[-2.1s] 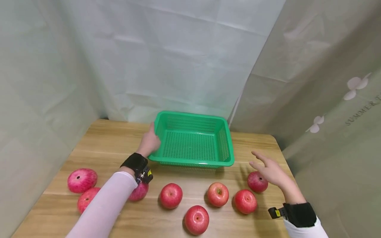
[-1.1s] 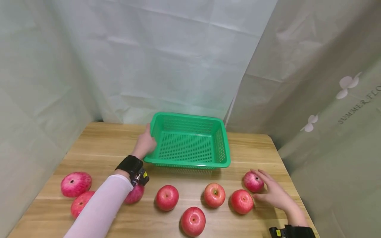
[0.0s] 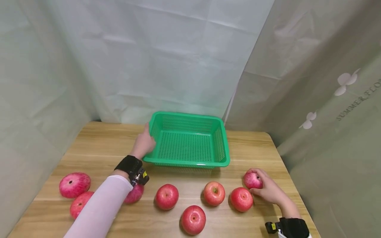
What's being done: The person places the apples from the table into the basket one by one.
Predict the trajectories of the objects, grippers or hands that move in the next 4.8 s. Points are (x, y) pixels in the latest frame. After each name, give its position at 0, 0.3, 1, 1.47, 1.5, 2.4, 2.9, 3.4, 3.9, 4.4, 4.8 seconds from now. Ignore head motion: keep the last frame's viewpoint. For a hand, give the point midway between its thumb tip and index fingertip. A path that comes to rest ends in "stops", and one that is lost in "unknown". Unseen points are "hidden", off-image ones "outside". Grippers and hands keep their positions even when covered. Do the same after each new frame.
pinkish mottled apple: (253, 180) (254, 180) (254, 180) (254, 180) (254, 180) (254, 180) (254, 175) (251, 164) (243, 147) (231, 137) (221, 133)
right hand: (243, 182) (243, 181) (242, 182) (242, 182) (242, 182) (243, 180) (243, 175) (240, 164) (233, 146) (221, 137) (212, 133)

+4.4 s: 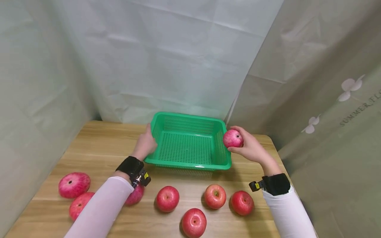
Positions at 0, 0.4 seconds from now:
pinkish mottled apple: (233, 139) (224, 136)
right hand: (223, 139) (214, 135)

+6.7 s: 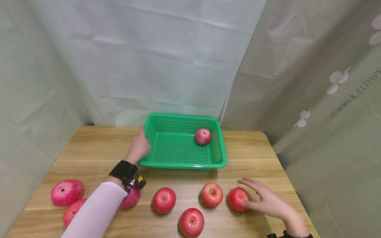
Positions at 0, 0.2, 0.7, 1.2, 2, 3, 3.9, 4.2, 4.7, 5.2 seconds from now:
right hand: (233, 193) (232, 196) (231, 200) (228, 201) (225, 202) stops

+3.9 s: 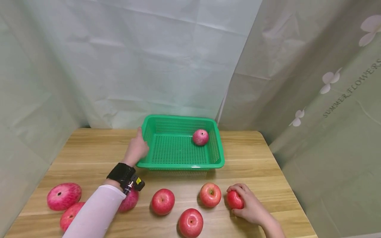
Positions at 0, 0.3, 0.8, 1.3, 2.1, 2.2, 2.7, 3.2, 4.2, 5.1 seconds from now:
bright red apple: (236, 200) (236, 200) (236, 200) (237, 200) (238, 200) (239, 200) (240, 200) (243, 186) (242, 177) (224, 152)
right hand: (223, 203) (223, 202) (223, 203) (223, 202) (224, 202) (225, 202) (226, 202) (231, 188) (231, 179) (212, 153)

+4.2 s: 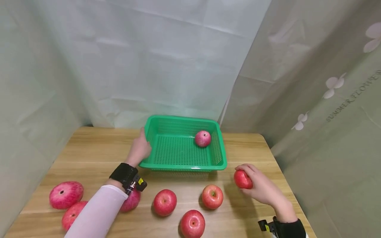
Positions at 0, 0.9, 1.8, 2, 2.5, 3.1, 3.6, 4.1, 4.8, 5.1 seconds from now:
bright red apple: (243, 179) (225, 154) (213, 149) (211, 149) (208, 149) (206, 149) (205, 153) (204, 156) stops
right hand: (232, 181) (213, 154) (204, 149) (201, 150) (198, 150) (196, 150) (195, 155) (195, 157) stops

